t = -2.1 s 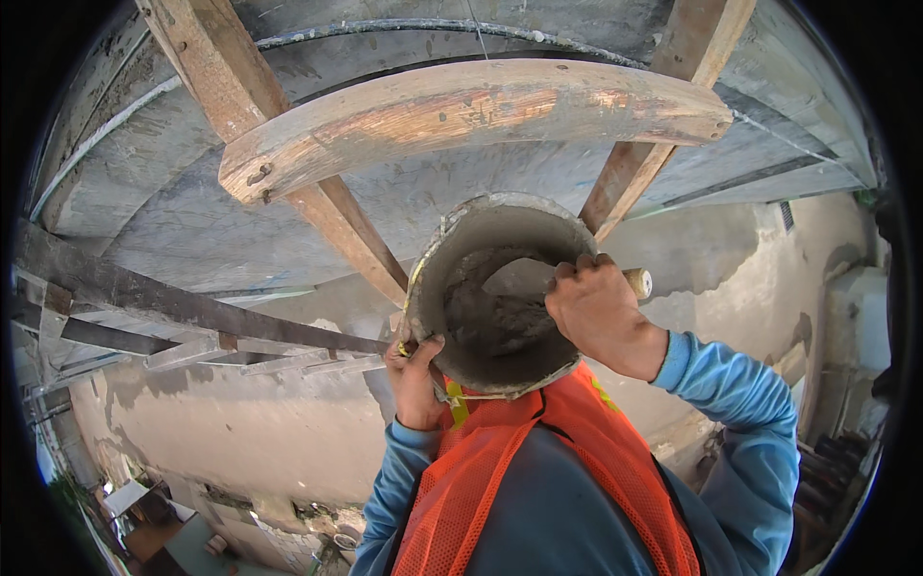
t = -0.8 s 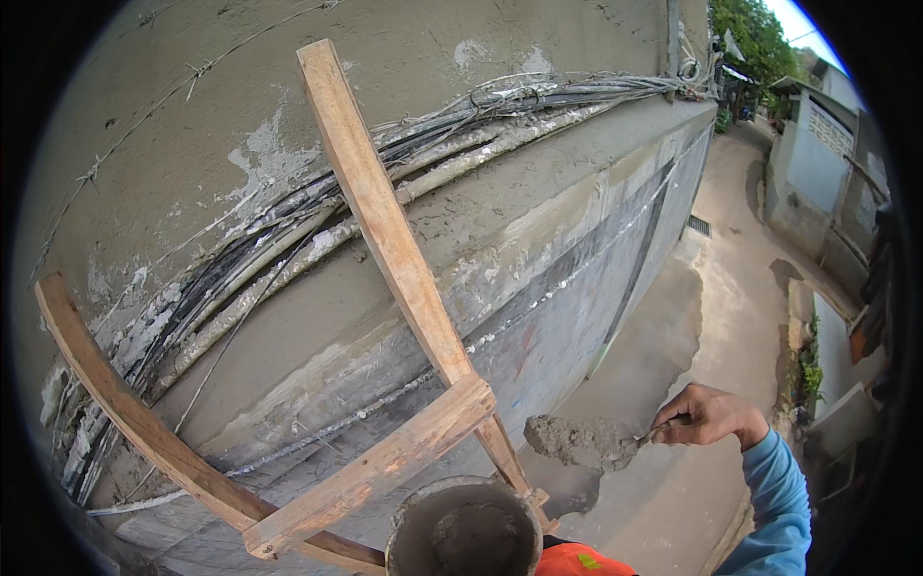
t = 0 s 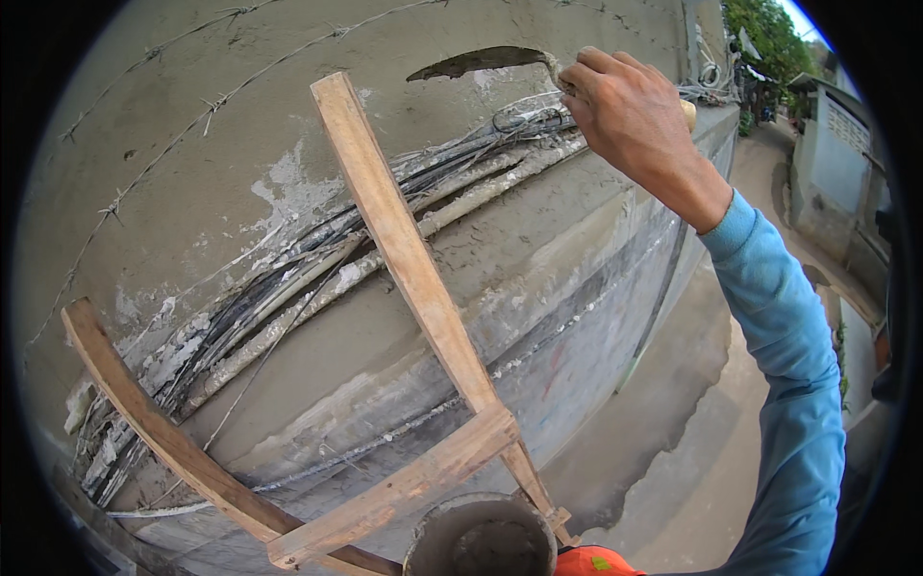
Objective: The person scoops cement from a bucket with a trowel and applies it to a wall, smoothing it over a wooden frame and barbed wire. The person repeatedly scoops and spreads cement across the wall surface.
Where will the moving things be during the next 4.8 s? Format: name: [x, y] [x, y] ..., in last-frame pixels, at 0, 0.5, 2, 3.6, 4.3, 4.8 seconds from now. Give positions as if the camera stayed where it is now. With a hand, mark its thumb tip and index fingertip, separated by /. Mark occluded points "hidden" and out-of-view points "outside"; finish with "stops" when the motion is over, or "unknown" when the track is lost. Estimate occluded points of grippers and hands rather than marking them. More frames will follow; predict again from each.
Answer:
metal trowel with wooden handle: [525, 58] [586, 288] [525, 226] [570, 297] [535, 279] [527, 275]
cement bucket: [480, 541] [479, 549] [475, 561] stops
left hand: outside outside outside outside/[340, 565] [340, 284]/[322, 183] [344, 286]/[328, 161]
right hand: [575, 91]/[581, 82] [627, 298]/[630, 319] [556, 220]/[567, 242] [616, 307]/[619, 315] [575, 281]/[589, 295] [569, 278]/[582, 293]

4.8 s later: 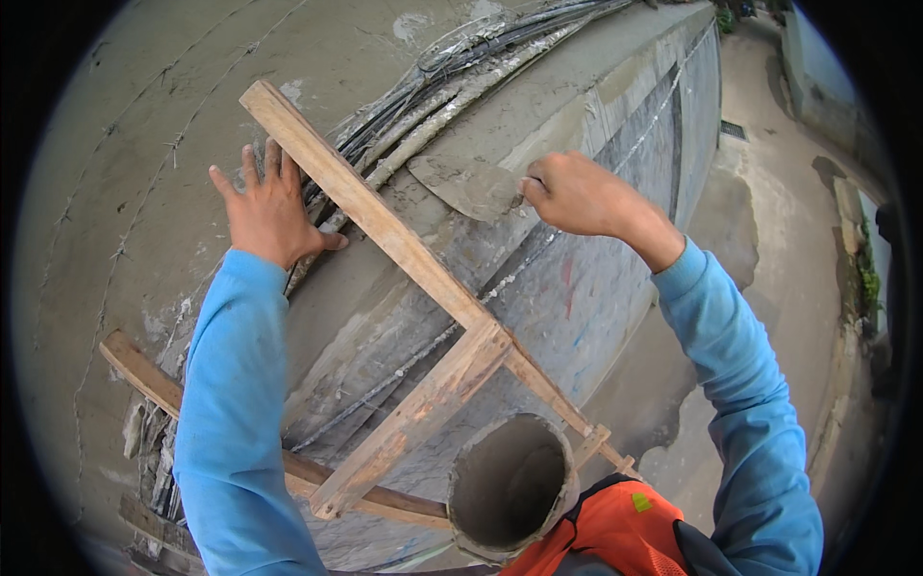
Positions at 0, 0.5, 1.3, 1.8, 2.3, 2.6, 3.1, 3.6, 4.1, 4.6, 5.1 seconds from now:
metal trowel with wooden handle: [487, 192] [477, 188] [450, 177] [459, 183] [436, 167] [429, 178] [497, 199] [528, 153] [495, 138] [490, 125] [553, 118]
right hand: [528, 184]/[549, 196] [517, 188]/[538, 202] [475, 185]/[502, 210] [494, 192]/[518, 213] [473, 182]/[489, 197] [479, 198]/[483, 209] [540, 181]/[564, 200] [565, 145]/[580, 162] [529, 125]/[541, 136] [517, 119]/[535, 127] [581, 130]/[598, 147]

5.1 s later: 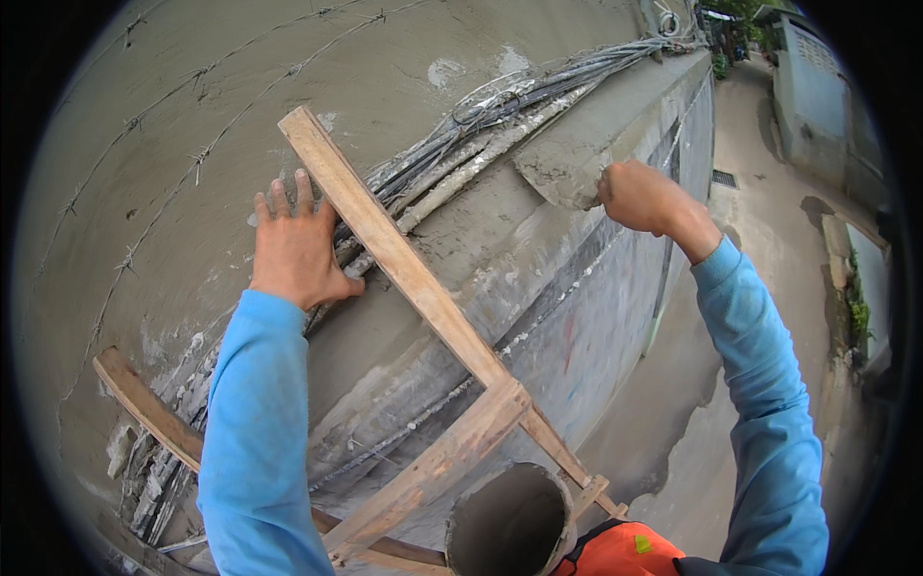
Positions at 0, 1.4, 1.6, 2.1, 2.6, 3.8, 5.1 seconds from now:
metal trowel with wooden handle: [575, 180] [548, 489] [554, 503] [557, 511] [548, 491] [572, 531] [486, 442]
cement bucket: [509, 521] [509, 521] [509, 521] [516, 529] [519, 528] [548, 514] [542, 519]
left hand: [349, 285]/[325, 186] [315, 275]/[275, 223] [280, 484]/[283, 485] outside outside/[471, 570] outside/[504, 570] outside/[488, 564]
right hand: [601, 193]/[615, 210] [612, 509]/[605, 495] [598, 519]/[595, 507] [604, 524]/[599, 511] [605, 505]/[601, 491] [597, 526]/[600, 520] [565, 403]/[572, 423]

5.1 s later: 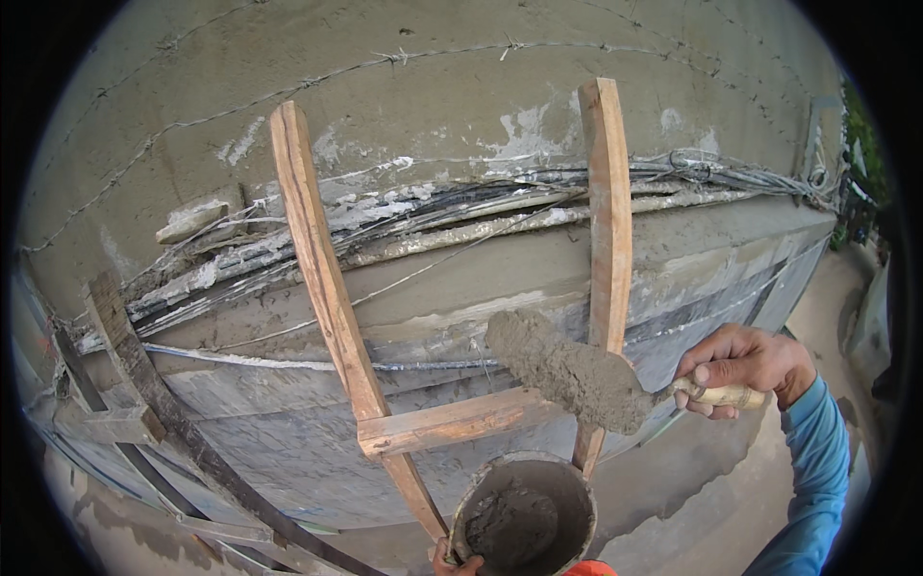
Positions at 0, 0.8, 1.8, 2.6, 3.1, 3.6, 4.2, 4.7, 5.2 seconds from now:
metal trowel with wooden handle: [613, 389] [583, 326] [535, 544] [558, 458] [496, 150] [533, 510] [550, 545] [562, 531] [483, 206]
left hand: [476, 558]/[454, 533] [477, 560]/[458, 539] [495, 571]/[481, 563] [476, 564]/[455, 537] [475, 563]/[453, 540] [479, 561]/[463, 542] [487, 564]/[473, 555] [480, 565]/[466, 553] [474, 559]/[459, 531]
right hand: [694, 376]/[679, 401] [676, 345]/[666, 327] [564, 556]/[569, 548] [632, 473]/[623, 477] [491, 161]/[463, 159] [597, 511]/[586, 506] [581, 563]/[586, 557] [607, 551]/[603, 540] [546, 257]/[520, 276]

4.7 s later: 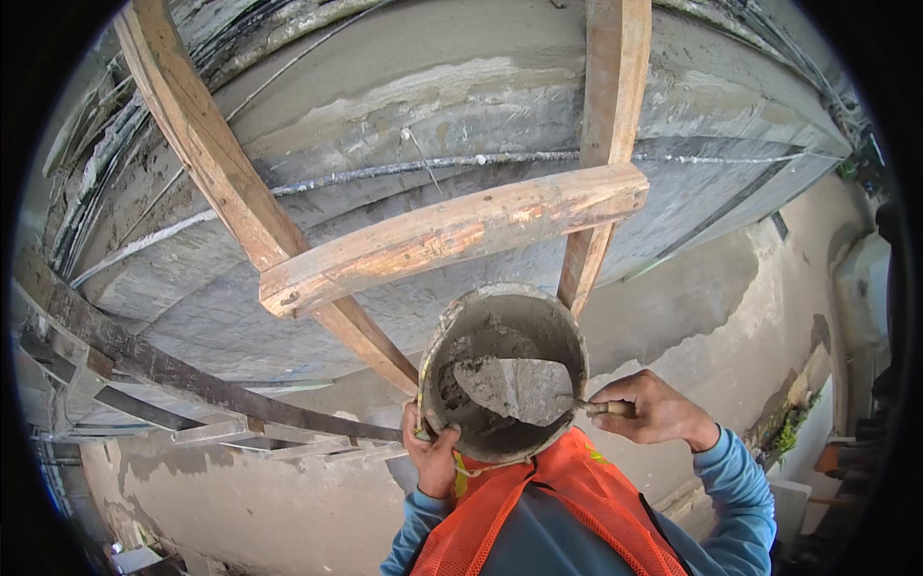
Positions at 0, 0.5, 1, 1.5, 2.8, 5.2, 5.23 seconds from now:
metal trowel with wooden handle: [544, 393] outside outside hidden hidden hidden hidden
left hand: [454, 428]/[437, 415] [448, 418]/[429, 384] [441, 415]/[418, 384] [443, 408]/[433, 384] [445, 412]/[427, 390] stops
right hand: [596, 427]/[592, 410] outside outside/[307, 40] unknown

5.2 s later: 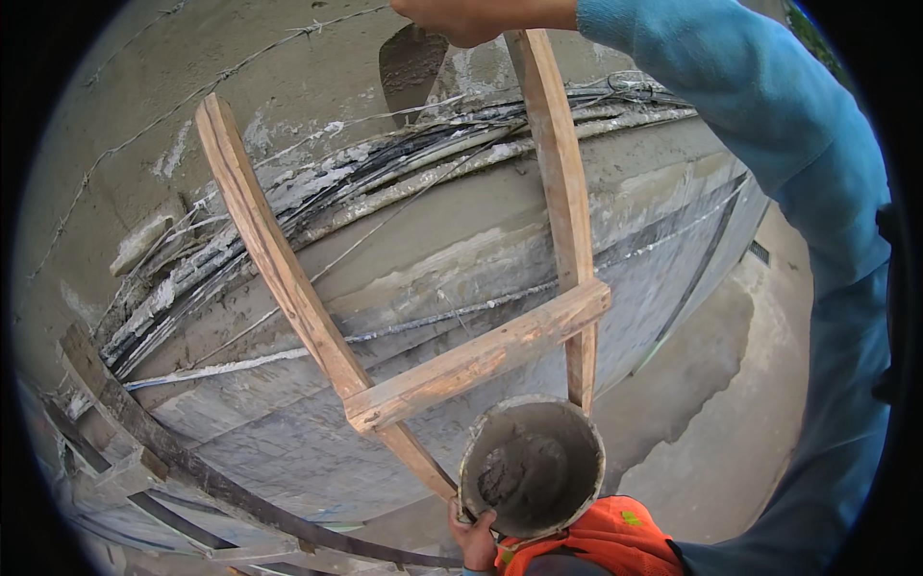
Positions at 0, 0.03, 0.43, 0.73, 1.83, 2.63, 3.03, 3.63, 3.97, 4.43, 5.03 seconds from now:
metal trowel with wooden handle: [412, 58] [417, 61] [459, 77] [449, 74] [458, 64] [456, 59] [460, 70] [460, 65] [466, 69] [437, 61] [399, 80]
right hand: [449, 22]/[452, 13] [450, 25]/[452, 16] [468, 50]/[471, 42] [449, 44]/[457, 37] [446, 40]/[455, 35] [438, 40]/[447, 35] [440, 43]/[449, 38] [445, 47]/[455, 43] [441, 45]/[451, 40] [429, 43]/[439, 38] [418, 40]/[426, 36]

